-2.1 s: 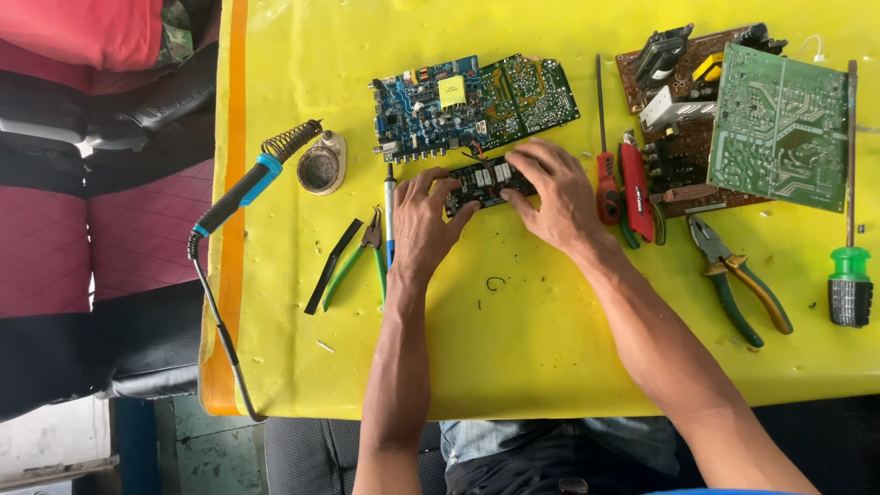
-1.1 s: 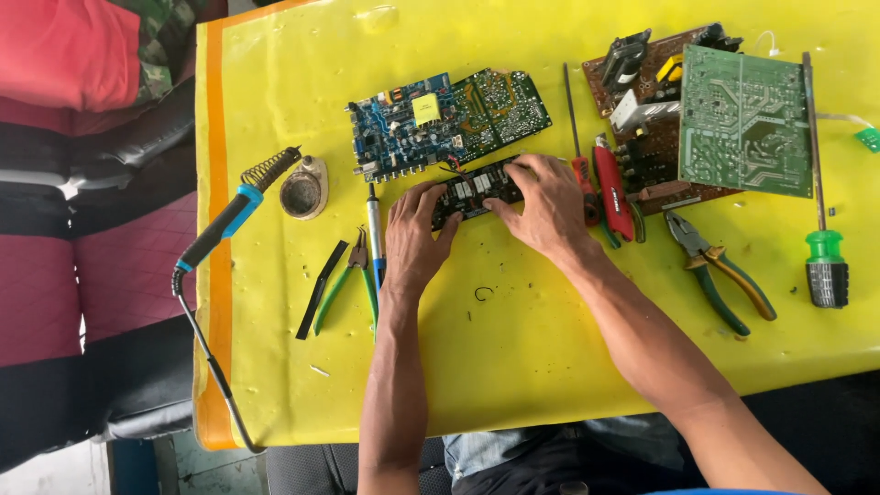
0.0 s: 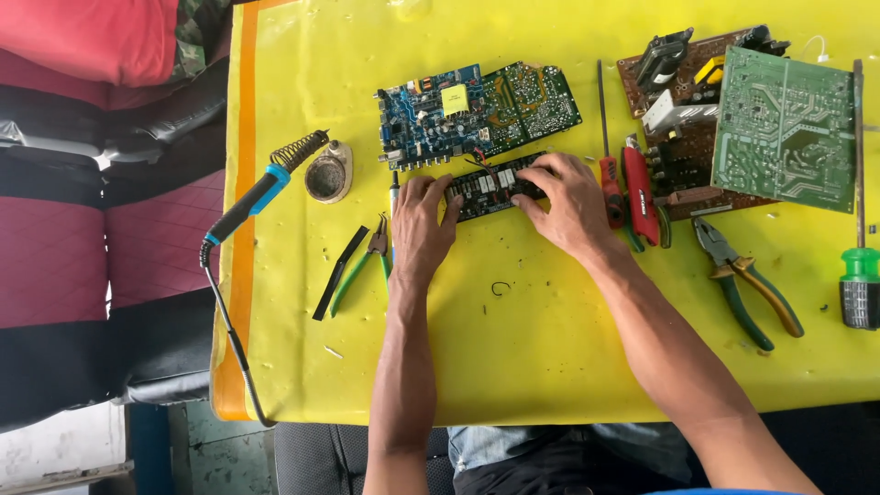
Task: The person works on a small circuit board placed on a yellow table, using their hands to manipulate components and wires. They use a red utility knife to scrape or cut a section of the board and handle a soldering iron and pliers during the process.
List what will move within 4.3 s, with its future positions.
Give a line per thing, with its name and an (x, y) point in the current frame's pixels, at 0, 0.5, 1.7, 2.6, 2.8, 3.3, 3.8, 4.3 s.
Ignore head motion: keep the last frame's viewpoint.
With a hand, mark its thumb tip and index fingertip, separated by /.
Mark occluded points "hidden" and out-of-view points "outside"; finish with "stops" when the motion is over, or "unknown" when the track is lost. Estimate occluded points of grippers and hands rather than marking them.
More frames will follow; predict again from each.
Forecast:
left hand: (456, 199)/(450, 182) (455, 185)/(449, 185) (444, 180)/(445, 180) (445, 178)/(447, 178) (451, 178)/(450, 178) (449, 178)/(448, 181) (448, 177)/(447, 182) (466, 191)/(459, 181)

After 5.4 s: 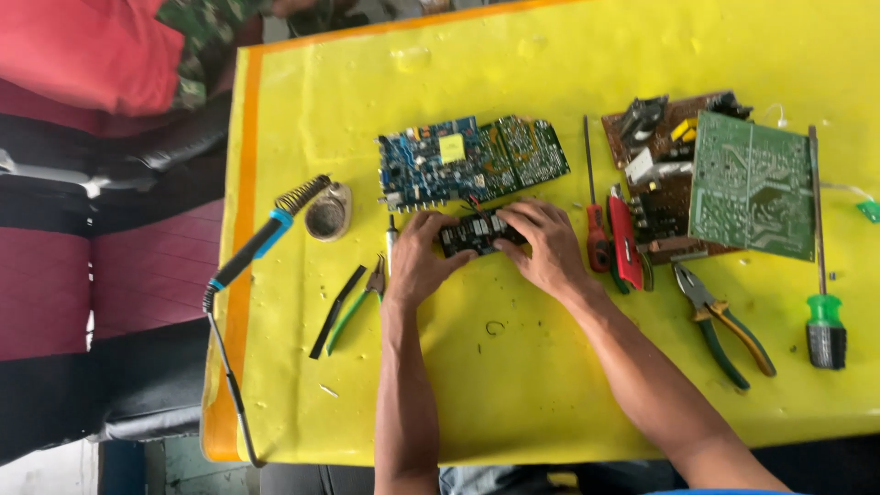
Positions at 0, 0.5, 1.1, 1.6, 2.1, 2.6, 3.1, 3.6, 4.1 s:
left hand: (470, 255)/(456, 221) (477, 256)/(464, 229) (476, 245)/(465, 224) (476, 240)/(464, 226) (481, 239)/(464, 228) (476, 235)/(465, 221) (475, 232)/(466, 219) (473, 228)/(464, 220) (480, 232)/(473, 222)
right hand: (499, 240)/(498, 213) (502, 237)/(500, 217) (507, 225)/(511, 209) (517, 224)/(514, 215) (520, 218)/(517, 211) (518, 216)/(513, 210) (516, 217)/(511, 207) (516, 214)/(511, 201) (501, 233)/(499, 213)

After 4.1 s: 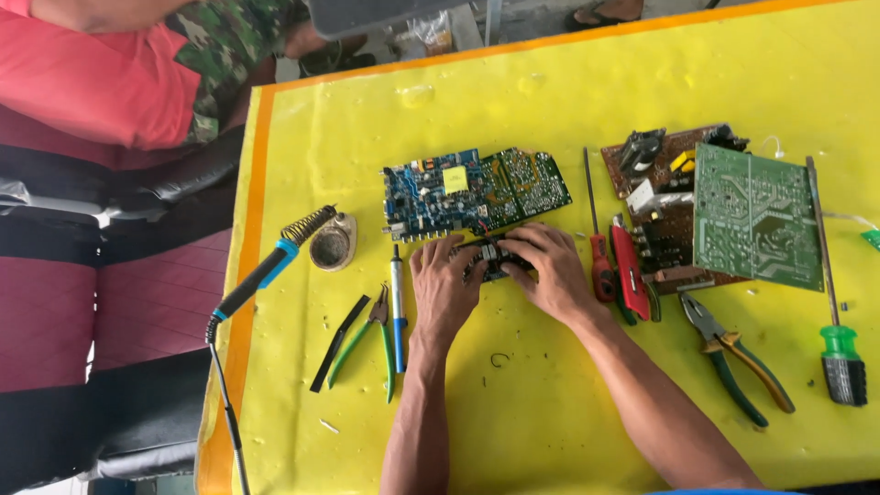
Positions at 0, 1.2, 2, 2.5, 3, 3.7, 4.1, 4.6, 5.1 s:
small black circuit board: (494, 258) (499, 260) (509, 262) (513, 262) (513, 263) (514, 262) (518, 263) stops
left hand: (483, 263)/(477, 253) (496, 244)/(488, 243) (505, 250)/(505, 240) (518, 258)/(508, 245) (509, 253)/(506, 245) (508, 252)/(510, 245) (503, 249)/(504, 246) (508, 254)/(507, 248) (513, 255)/(513, 250)
right hand: (505, 264)/(503, 244) (501, 259)/(501, 247) (515, 249)/(498, 229) (525, 239)/(522, 231) (519, 239)/(518, 228) (513, 244)/(514, 236) (522, 242)/(515, 238) (509, 250)/(512, 240) (519, 244)/(520, 246)

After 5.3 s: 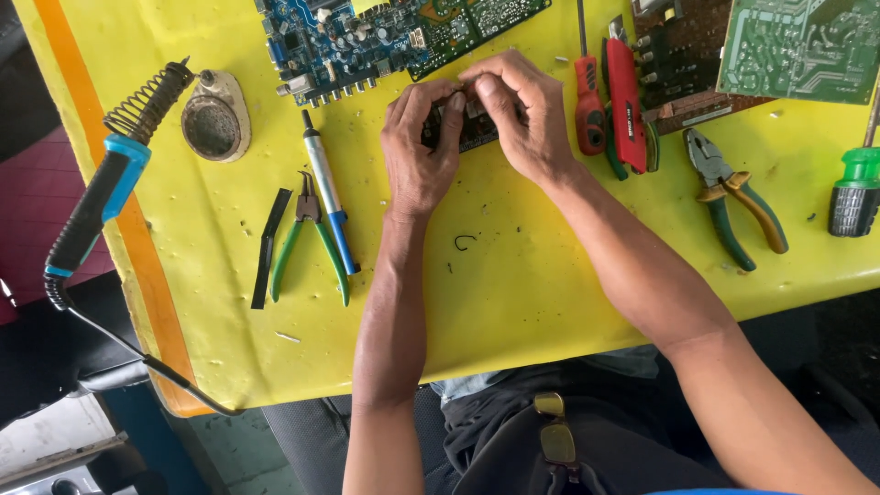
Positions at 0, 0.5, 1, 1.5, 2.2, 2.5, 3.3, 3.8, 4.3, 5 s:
small black circuit board: (474, 118) (472, 121) (467, 117) (463, 114) (464, 111) (464, 109) (456, 113) (451, 117) stops
left hand: (458, 103)/(458, 90) (458, 105)/(458, 95) (447, 120)/(451, 102) (446, 118)/(435, 100) (445, 120)/(434, 98) (437, 118)/(423, 98) (445, 121)/(433, 98) (447, 134)/(431, 99) (437, 151)/(426, 103) (443, 150)/(425, 105)
right hand: (483, 82)/(466, 80) (474, 84)/(472, 82) (477, 95)/(465, 83) (482, 117)/(479, 104) (511, 93)/(488, 73) (495, 97)/(490, 70) (464, 118)/(462, 97) (456, 127)/(456, 91) (449, 136)/(450, 91) (448, 137)/(449, 96)

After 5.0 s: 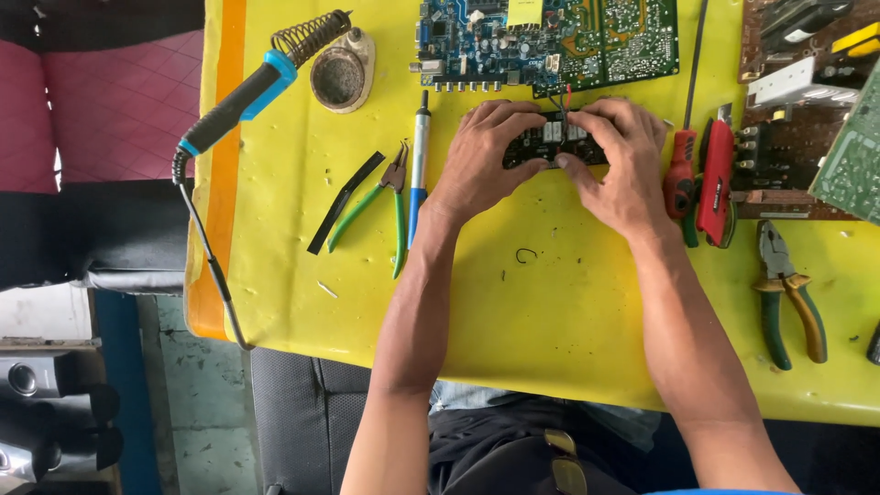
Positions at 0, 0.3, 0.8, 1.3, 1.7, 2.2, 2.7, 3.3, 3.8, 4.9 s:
left hand: (542, 166)/(544, 121) (538, 165)/(545, 118) (531, 154)/(537, 118) (515, 126)/(518, 110) (513, 128)/(509, 106) (508, 132)/(508, 115) (527, 138)/(520, 110) (528, 136)/(522, 122) (531, 136)/(533, 118) (539, 143)/(535, 119)
right hand: (554, 156)/(570, 120) (558, 150)/(572, 115) (604, 150)/(607, 102) (606, 143)/(616, 97) (617, 135)/(612, 121) (613, 133)/(610, 119) (597, 139)/(596, 121) (592, 137)/(584, 118) (564, 149)/(568, 123) (570, 145)/(580, 114)

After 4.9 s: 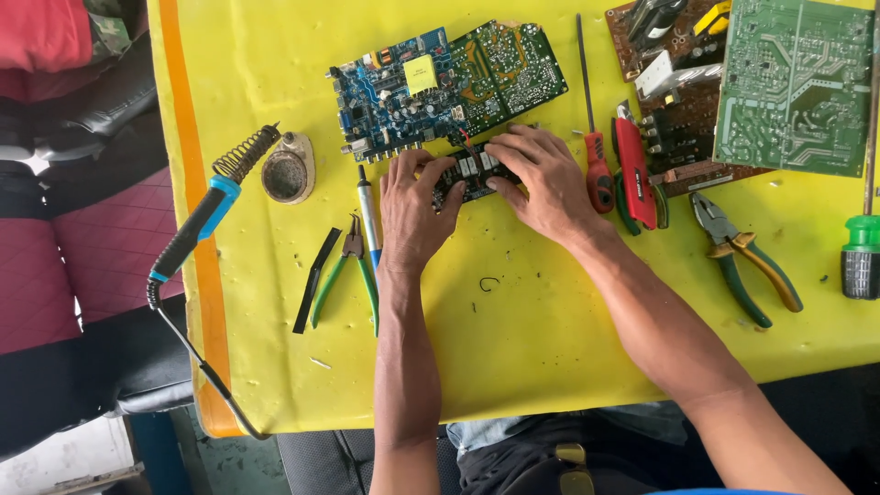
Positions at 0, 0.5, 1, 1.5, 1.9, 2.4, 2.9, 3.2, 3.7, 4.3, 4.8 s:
left hand: (462, 186)/(452, 166) (462, 183)/(447, 169) (438, 180)/(434, 171) (431, 180)/(428, 172) (425, 180)/(425, 170) (429, 178)/(416, 182) (426, 174)/(417, 181) (443, 178)/(425, 165) (453, 184)/(444, 169) (466, 193)/(451, 170) (463, 191)/(450, 171)
right hand: (491, 179)/(489, 151) (506, 163)/(498, 155) (516, 154)/(515, 146) (529, 148)/(518, 142) (526, 144)/(519, 136) (524, 143)/(517, 141) (505, 153)/(504, 141) (489, 176)/(485, 155) (496, 177)/(491, 163) (496, 174)/(494, 158) (494, 161)/(494, 159)

